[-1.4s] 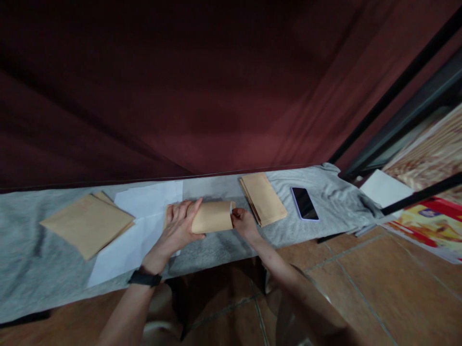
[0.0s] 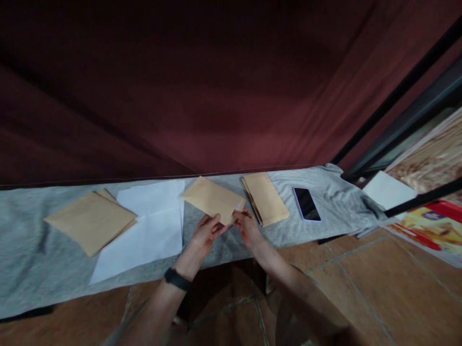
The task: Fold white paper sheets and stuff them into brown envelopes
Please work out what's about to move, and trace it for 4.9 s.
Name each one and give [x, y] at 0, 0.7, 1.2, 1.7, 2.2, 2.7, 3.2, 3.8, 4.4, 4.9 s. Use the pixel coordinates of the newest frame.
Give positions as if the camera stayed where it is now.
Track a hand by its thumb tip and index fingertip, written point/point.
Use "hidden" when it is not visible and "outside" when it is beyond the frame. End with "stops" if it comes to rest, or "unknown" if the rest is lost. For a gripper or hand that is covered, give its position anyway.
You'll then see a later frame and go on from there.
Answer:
brown envelope: [213, 200] [220, 209] [218, 211] [218, 212] [218, 212] [219, 210] [219, 211] [219, 211] [218, 211] [214, 202]
left hand: [222, 217]/[218, 217] [216, 229]/[211, 222] [206, 222]/[207, 218] [227, 200]/[229, 190] [223, 217]/[227, 206] [220, 244]/[226, 230] [216, 238]/[219, 225] [211, 237]/[205, 222] [211, 238]/[201, 219] [215, 225]/[211, 213]
right hand: [234, 214]/[237, 214] [235, 216]/[236, 212] [221, 229]/[221, 212] [220, 229]/[221, 214] [232, 223]/[221, 218] [232, 231]/[228, 229] [233, 232]/[226, 229] [224, 251]/[224, 228] [229, 237]/[228, 221] [226, 231]/[224, 215]

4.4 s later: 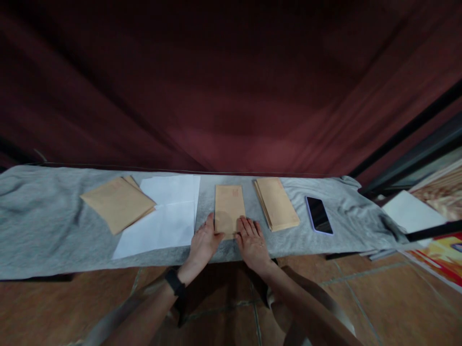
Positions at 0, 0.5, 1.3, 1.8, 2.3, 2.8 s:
brown envelope: [230, 210] [228, 200] [229, 206] stops
left hand: [220, 234]/[213, 215] [228, 221]/[224, 210] [232, 228]/[226, 224] [215, 221]/[214, 224] [229, 213]/[233, 202] [235, 200]/[238, 191]
right hand: [238, 236]/[238, 221] [237, 229]/[236, 214] [250, 216]/[250, 206] [229, 237]/[230, 219] [228, 236]/[231, 218] [231, 231]/[231, 218]

